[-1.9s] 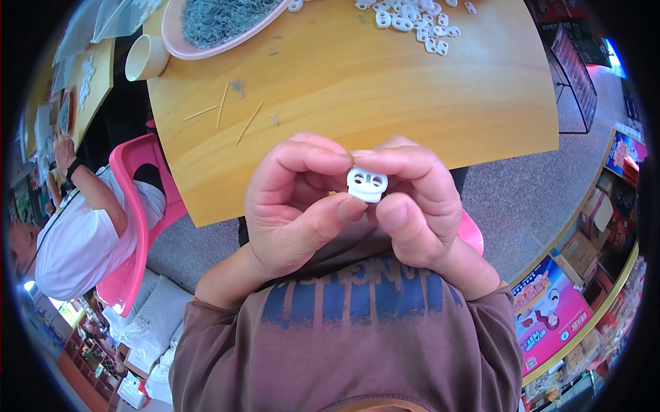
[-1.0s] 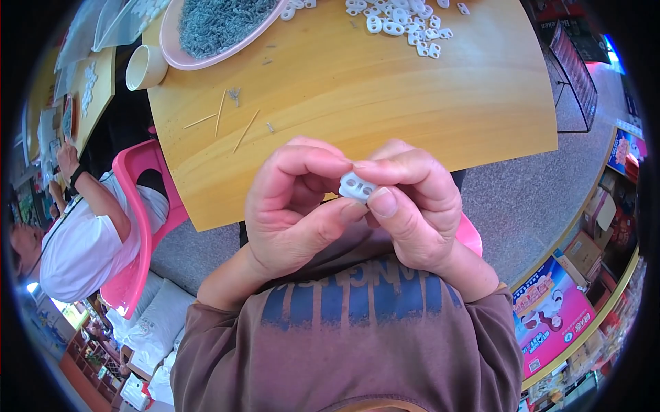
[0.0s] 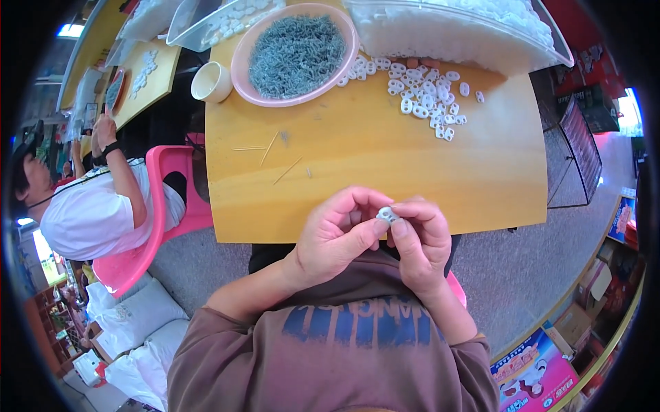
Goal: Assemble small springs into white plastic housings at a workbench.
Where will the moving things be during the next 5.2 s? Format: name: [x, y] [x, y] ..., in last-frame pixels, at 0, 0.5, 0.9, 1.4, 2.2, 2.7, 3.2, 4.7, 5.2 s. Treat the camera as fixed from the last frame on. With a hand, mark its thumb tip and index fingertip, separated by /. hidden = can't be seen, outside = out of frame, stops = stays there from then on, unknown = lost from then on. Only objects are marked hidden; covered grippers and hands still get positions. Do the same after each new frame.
assembled white cord lock: [387, 216] outside outside hidden hidden hidden hidden hidden hidden
left hand: [380, 224]/[387, 203] [223, 7]/[225, 3] outside [206, 7]/[211, 4] [288, 156]/[287, 147] [382, 129]/[390, 103] [379, 128]/[385, 118] [393, 169]/[409, 147] [418, 163]/[428, 151]
right hand: [397, 223]/[395, 209] [392, 206]/[392, 190] [388, 207]/[388, 193] [384, 207]/[384, 193] [398, 217]/[397, 205] [407, 209]/[402, 197] [401, 209]/[400, 197] [421, 166]/[407, 161] [447, 159]/[436, 163]

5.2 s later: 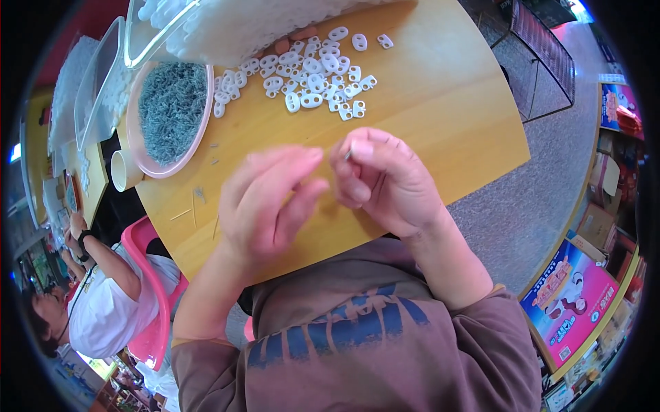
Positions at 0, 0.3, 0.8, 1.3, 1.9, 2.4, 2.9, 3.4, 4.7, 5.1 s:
small metal spring: [348, 156] [360, 158] [341, 181] [379, 129] [364, 150] [372, 139] [370, 136] [367, 139] [334, 194] [332, 194]
white two-hole plastic insert: [335, 104] [335, 104] [335, 104] [335, 104] [335, 104] [335, 104] [312, 121] [307, 121] [317, 209] [316, 208]
white two-hole plastic insert: [345, 112] [337, 122] [324, 137] [322, 136] [318, 133] [319, 134] [321, 133] [360, 196] stops
left hand: [317, 173]/[317, 158] [336, 134]/[342, 109] [311, 158]/[319, 139] [323, 149]/[319, 129] [314, 142]/[314, 131] [314, 143]/[314, 130] [309, 128]/[304, 116] [309, 125]/[296, 120] [300, 204]/[296, 174] [304, 205]/[297, 176]
right hand: [355, 148]/[342, 160] [376, 143]/[360, 159] [357, 168]/[339, 175] [398, 125]/[386, 123] [383, 136]/[367, 143] [393, 127]/[376, 133] [389, 125]/[375, 131] [384, 130]/[370, 135] [349, 186]/[334, 182] [348, 187]/[331, 183]

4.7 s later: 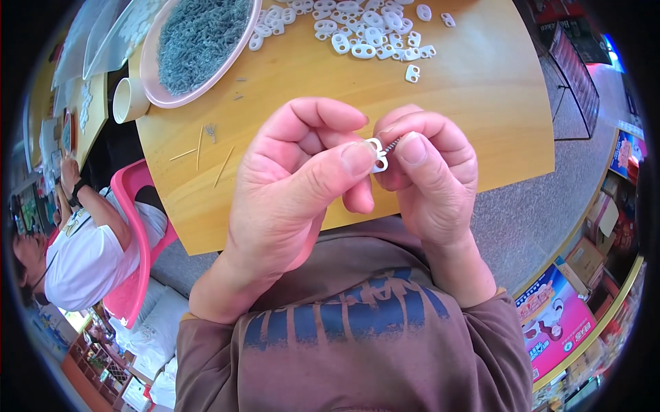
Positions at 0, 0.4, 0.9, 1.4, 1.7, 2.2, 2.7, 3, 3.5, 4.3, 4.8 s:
small metal spring: [391, 146] [389, 145] [383, 151] [379, 158] [380, 154] [374, 154] [379, 146] [371, 148] [373, 144] [284, 129] [224, 150]
white two-hole plastic insert: [376, 156] [376, 155] [374, 159] [375, 159] [377, 157] [368, 155] [369, 152] [368, 152] [368, 145] [259, 140] [198, 165]
left hand: [358, 146]/[352, 115] [360, 148]/[352, 117] [357, 155]/[349, 121] [356, 154]/[343, 124] [356, 155]/[342, 127] [356, 155]/[334, 129] [349, 152]/[328, 127] [353, 154]/[329, 127] [352, 148]/[331, 120] [262, 139]/[259, 128] [207, 160]/[208, 152]
right hand: [412, 140]/[392, 134] [413, 140]/[389, 134] [407, 147]/[387, 140] [396, 152]/[389, 146] [403, 149]/[390, 141] [392, 151]/[385, 146] [412, 135]/[387, 130] [388, 145]/[382, 143] [395, 142]/[382, 144] [396, 80]/[383, 73] [377, 63]/[375, 47]

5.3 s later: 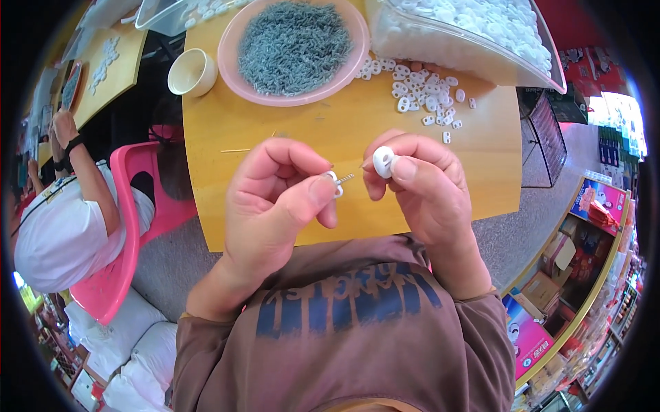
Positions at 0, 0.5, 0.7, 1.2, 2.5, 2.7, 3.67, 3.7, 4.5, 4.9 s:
small metal spring: [346, 178] [336, 189] [341, 191] [338, 186] hidden hidden [354, 185] [354, 185] [354, 191] [352, 192]
white two-hole plastic insert: [333, 184] [327, 198] [333, 199] [332, 195] [343, 183] [345, 190] [349, 201] [349, 202] [351, 205] [352, 207]
white oval plastic housing: [384, 162] [356, 171] [353, 178] [350, 179] [352, 172] [355, 177] [352, 185] [352, 186] [354, 191] [352, 192]
left hand: [322, 180]/[316, 162] [319, 197]/[323, 177] [324, 198]/[329, 179] [323, 196]/[321, 172] [332, 198]/[329, 165] [338, 204]/[334, 165] [345, 215]/[345, 164] [345, 214]/[343, 164] [340, 219]/[342, 172] [335, 214]/[339, 170]
right hand: [401, 164]/[375, 163] [374, 164]/[347, 172] [374, 169]/[351, 181] [364, 180]/[349, 186] [368, 172]/[357, 186] [366, 172]/[359, 189] [375, 191]/[366, 163] [373, 198]/[365, 165] [373, 212]/[367, 175] [358, 226]/[358, 179]

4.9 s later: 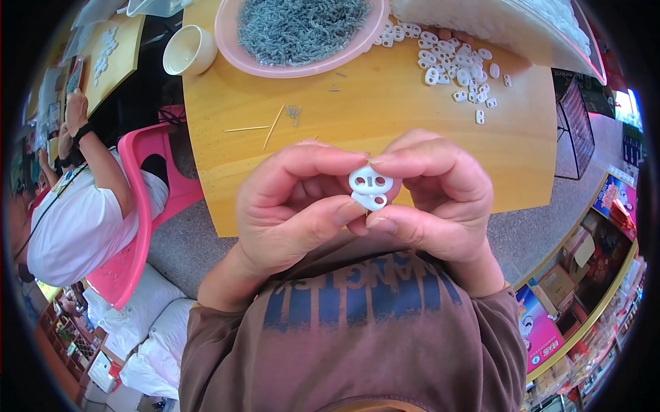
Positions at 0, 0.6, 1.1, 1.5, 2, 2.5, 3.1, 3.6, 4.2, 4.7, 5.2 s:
small metal spring: [370, 181] [367, 170] [371, 179] [371, 191] [371, 205] [369, 213] [367, 225] [365, 225] [366, 219] [366, 214] hidden
white two-hole plastic insert: [369, 200] [366, 190] [369, 198] [369, 206] [370, 222] [367, 230] [366, 241] [364, 240] [370, 237] [368, 229] [351, 186]
white oval plastic housing: [370, 180] [367, 169] [371, 179] [371, 191] [371, 204] [369, 212] [366, 224] [365, 225] [368, 228] [366, 215] [348, 173]
left hand: [349, 207]/[354, 153] [349, 208]/[348, 147] [354, 215]/[353, 159] [356, 219]/[356, 172] [360, 236]/[354, 185] [356, 246]/[352, 194] [362, 257]/[354, 209] [360, 254]/[354, 212] [360, 248]/[355, 222] [357, 242]/[351, 203] [338, 198]/[334, 160]
right hand: [376, 223]/[378, 165] [379, 212]/[378, 154] [379, 218]/[380, 170] [375, 220]/[381, 179] [373, 238]/[382, 192] [374, 245]/[378, 204] [383, 253]/[374, 215] [370, 249]/[371, 216] [380, 252]/[374, 217] [371, 242]/[372, 198] [372, 212]/[361, 159]

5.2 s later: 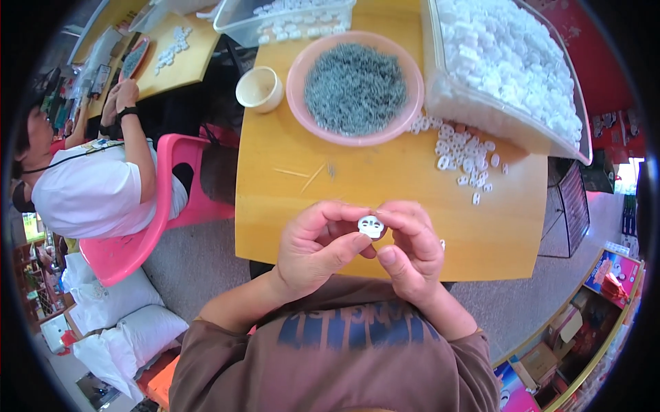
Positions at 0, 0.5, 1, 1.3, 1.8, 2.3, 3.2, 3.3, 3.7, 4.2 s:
white two-hole plastic insert: [370, 233] outside hidden hidden hidden hidden hidden hidden hidden hidden
white oval plastic housing: [370, 224] outside hidden hidden hidden hidden hidden hidden hidden hidden
left hand: [358, 240]/[362, 212] outside [308, 14]/[302, 1] [398, 166]/[410, 150] [414, 157]/[407, 122] [438, 238]/[443, 227] [439, 253]/[444, 247] [436, 254]/[436, 248] [382, 262]/[383, 255] [361, 261]/[367, 252]
right hand: [381, 255]/[381, 215] [366, 217]/[365, 203] [361, 223]/[358, 216] [347, 257]/[349, 251] [344, 276]/[350, 269] [358, 315]/[375, 305] [387, 325]/[389, 314] [398, 324]/[399, 310] [417, 202]/[418, 188] [373, 171]/[373, 159]

